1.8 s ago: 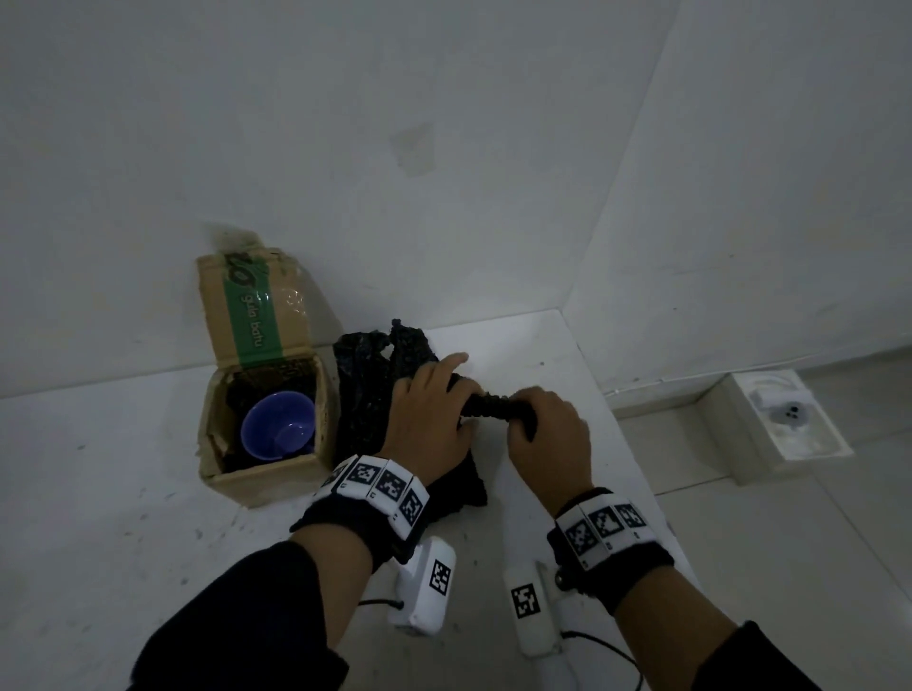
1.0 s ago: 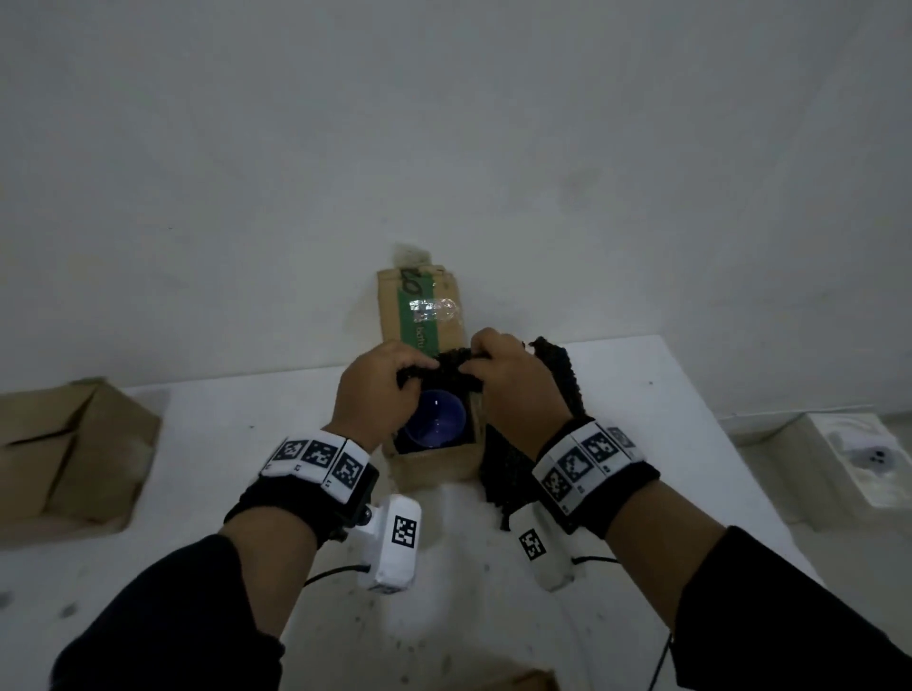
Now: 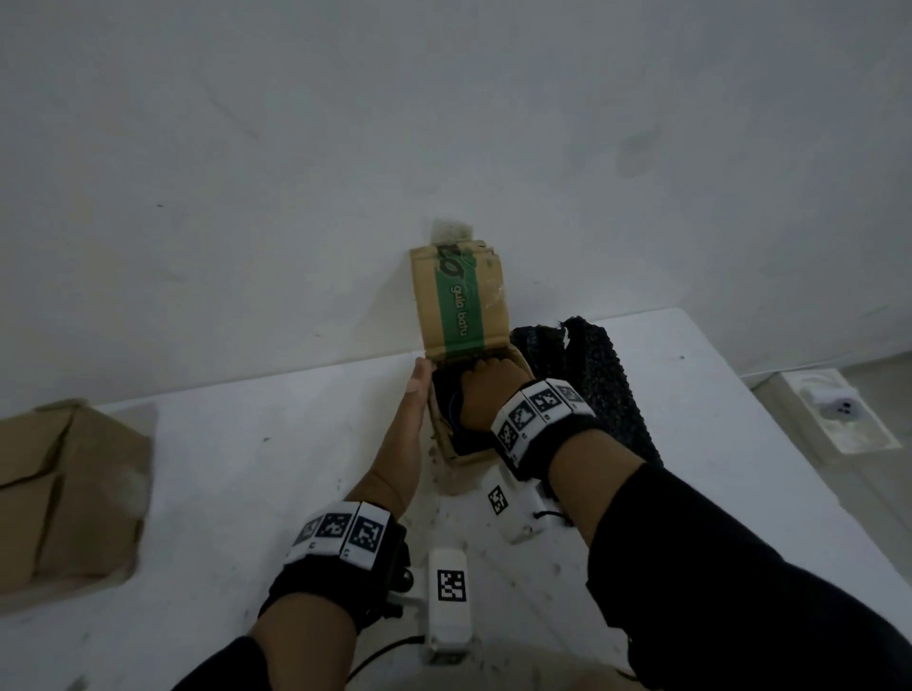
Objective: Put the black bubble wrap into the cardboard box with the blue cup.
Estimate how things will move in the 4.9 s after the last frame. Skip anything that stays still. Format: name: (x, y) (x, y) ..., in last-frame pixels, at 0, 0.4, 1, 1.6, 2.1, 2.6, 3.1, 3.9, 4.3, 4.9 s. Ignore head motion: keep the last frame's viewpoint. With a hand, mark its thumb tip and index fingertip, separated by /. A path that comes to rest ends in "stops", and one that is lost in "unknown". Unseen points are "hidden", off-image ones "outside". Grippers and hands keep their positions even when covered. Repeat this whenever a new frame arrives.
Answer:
crumpled black bubble wrap piece: (539, 349) (539, 349) (539, 349) (540, 346) (521, 375) (531, 375) (573, 343) (458, 392) (451, 401) (466, 378)
right hand: (456, 396)/(471, 387) (454, 425)/(462, 377) (454, 403)/(458, 389) (621, 364)/(590, 353) (591, 403)/(561, 353) (583, 390)/(574, 383) (639, 323)/(647, 326) (495, 375)/(502, 389) (474, 396)/(469, 383) (462, 421)/(446, 406)

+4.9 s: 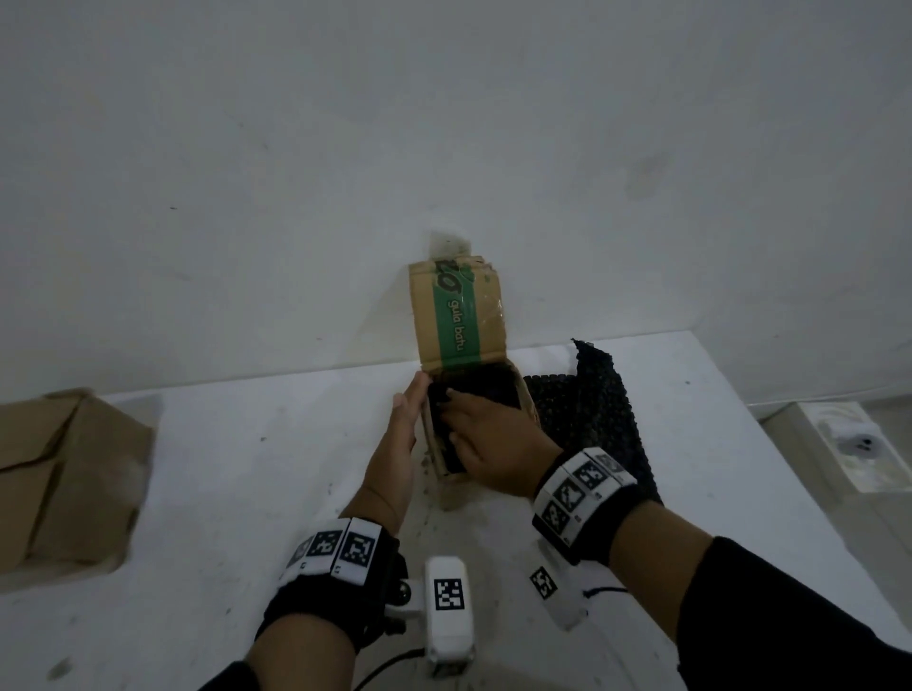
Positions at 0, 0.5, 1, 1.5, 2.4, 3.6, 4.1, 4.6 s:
jagged black bubble wrap piece: (596, 409) (596, 409) (596, 409) (596, 409) (596, 409) (620, 429) (628, 438) (562, 366)
left hand: (402, 394)/(425, 371) (406, 396)/(425, 369) (414, 398)/(431, 369) (412, 401)/(425, 372) (438, 393)/(435, 371) (636, 466)/(619, 394) (687, 478)/(623, 437) (521, 401)/(541, 385)
right hand: (452, 434)/(440, 418) (426, 426)/(439, 417) (445, 428)/(457, 426) (449, 409)/(470, 394) (464, 445)/(442, 409) (650, 431)/(636, 420) (675, 448)/(636, 408) (615, 363)/(600, 348)

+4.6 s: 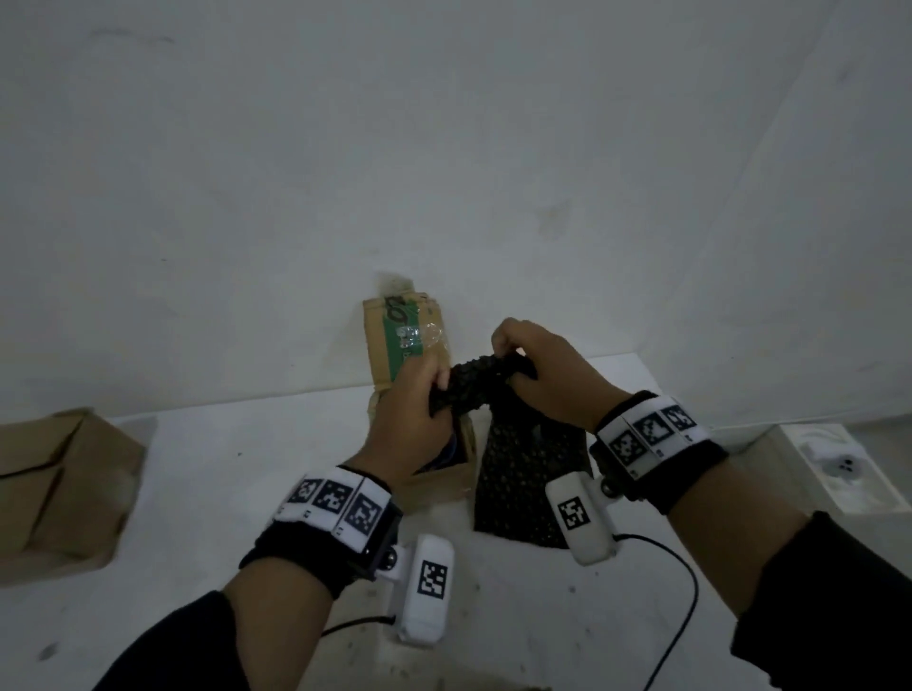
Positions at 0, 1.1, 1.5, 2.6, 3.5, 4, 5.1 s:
jagged black bubble wrap piece: (477, 379) (414, 418) (417, 415) (415, 410) (408, 402) (413, 410) (411, 413)
left hand: (440, 409)/(446, 393) (367, 398)/(387, 390) stops
right hand: (519, 376)/(500, 362) (398, 462)/(440, 423) (418, 456)/(442, 420) (413, 462)/(449, 412) (412, 445)/(420, 409) (398, 443)/(417, 415) (401, 441)/(407, 429)

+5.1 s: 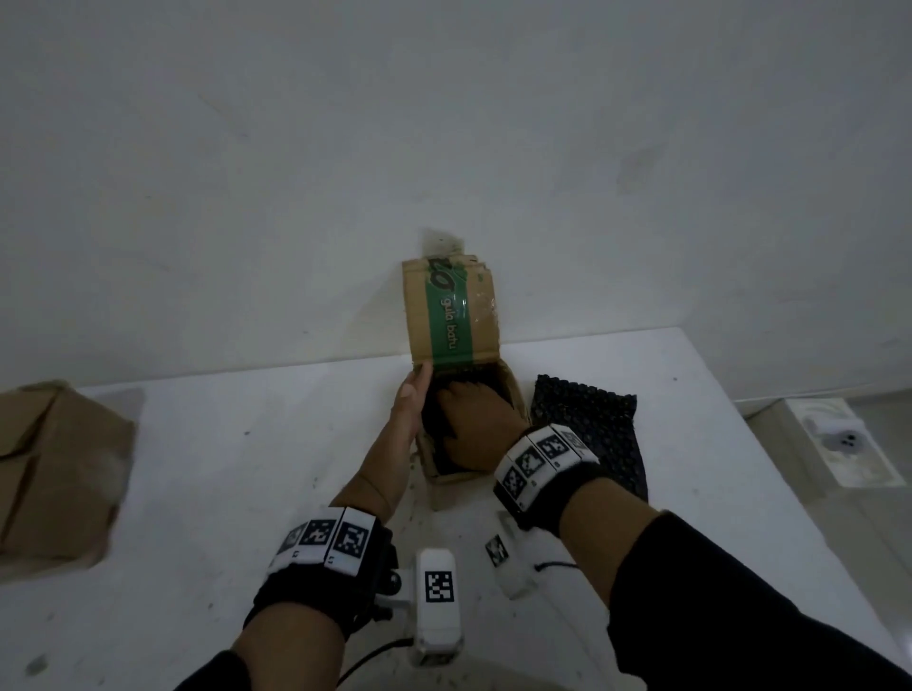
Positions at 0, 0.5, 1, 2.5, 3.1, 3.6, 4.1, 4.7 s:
jagged black bubble wrap piece: (445, 392) (479, 388) (465, 391) (450, 398) (451, 391) (458, 391) (455, 388) hidden
rectangular black bubble wrap sheet: (594, 430) (594, 430) (594, 430) (594, 430) (594, 430) (594, 430) (594, 430) (592, 467)
right hand: (438, 425)/(441, 410) (441, 456)/(477, 393) (463, 439)/(484, 414) (453, 424)/(471, 391) (431, 413)/(441, 404) (442, 435)/(432, 389) (440, 437)/(438, 419) (597, 431)/(583, 409)

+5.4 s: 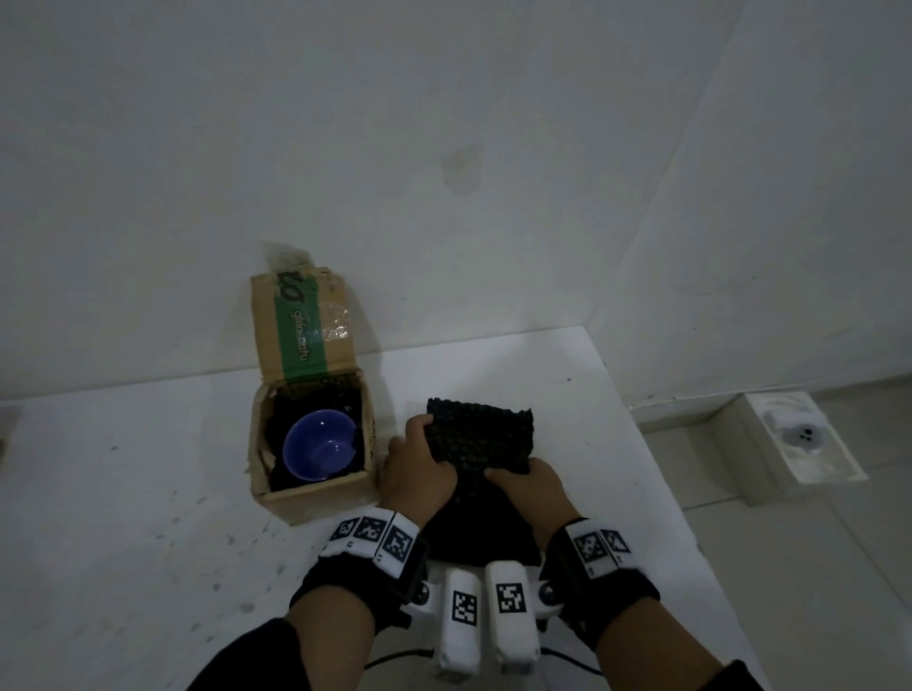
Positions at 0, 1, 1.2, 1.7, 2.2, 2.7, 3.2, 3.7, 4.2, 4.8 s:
small cardboard box with green-striped flap: (314, 439) (314, 439) (314, 439) (300, 372) (302, 417) stops
rectangular black bubble wrap sheet: (479, 463) (330, 432) (323, 437) (329, 439) (333, 427) (323, 431) (322, 435) (321, 434) (317, 439) (307, 418)
left hand: (446, 460)/(433, 416) (268, 410)/(249, 394) (273, 412)/(255, 392) (206, 400)/(241, 381) (214, 401)/(248, 378) (213, 399)/(249, 379) (220, 407)/(258, 379) (223, 404)/(253, 378) (222, 410)/(251, 381) (226, 411)/(252, 381)
right hand: (484, 467)/(501, 469) (360, 399)/(387, 423) (329, 414)/(350, 359) (261, 470)/(284, 412) (278, 464)/(287, 411) (292, 475)/(287, 414) (318, 470)/(288, 415) (316, 474)/(292, 418) (350, 466)/(285, 416) (279, 465)/(311, 407)

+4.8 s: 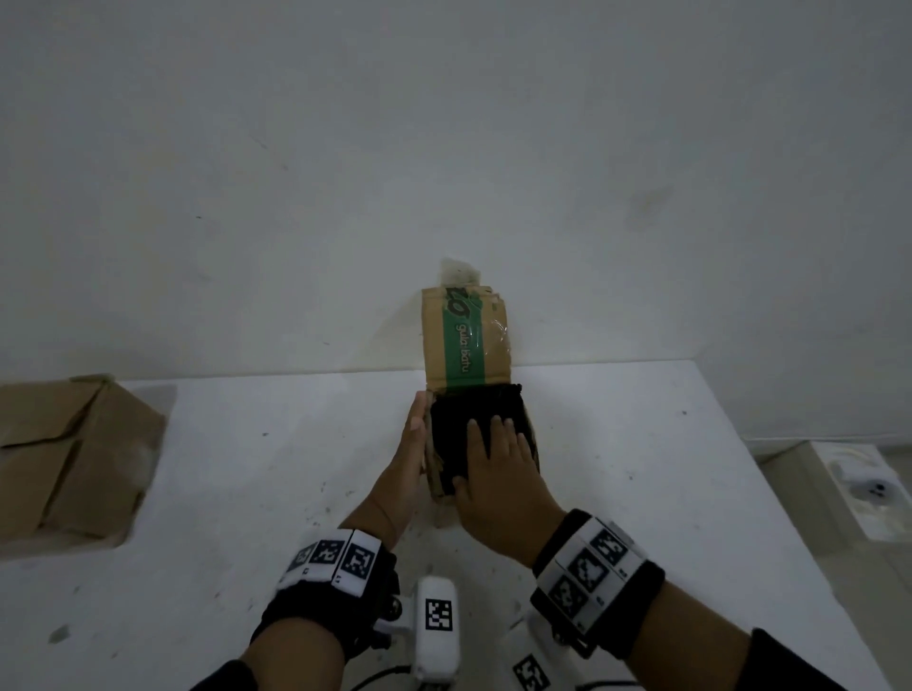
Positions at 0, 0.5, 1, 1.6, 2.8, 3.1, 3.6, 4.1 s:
small cardboard box with green-striped flap: (475, 427) (477, 429) (477, 430) (476, 427) (485, 456) (482, 453) (471, 452) (469, 453)
rectangular black bubble wrap sheet: (473, 427) (472, 428) (466, 426) (463, 435) (486, 460) hidden hidden hidden
left hand: (416, 415)/(425, 387) (419, 417)/(426, 389) (416, 419)/(424, 388) (413, 421)/(422, 390) (393, 385)/(417, 368) (465, 467)/(455, 418) (471, 478)/(449, 417) (484, 488)/(454, 416)
right hand: (455, 470)/(473, 417) (449, 462)/(474, 423) (449, 449)/(479, 403) (450, 467)/(446, 436) (513, 401)/(502, 389) (535, 447)/(500, 410) (471, 535)/(494, 443) (480, 539)/(498, 449)

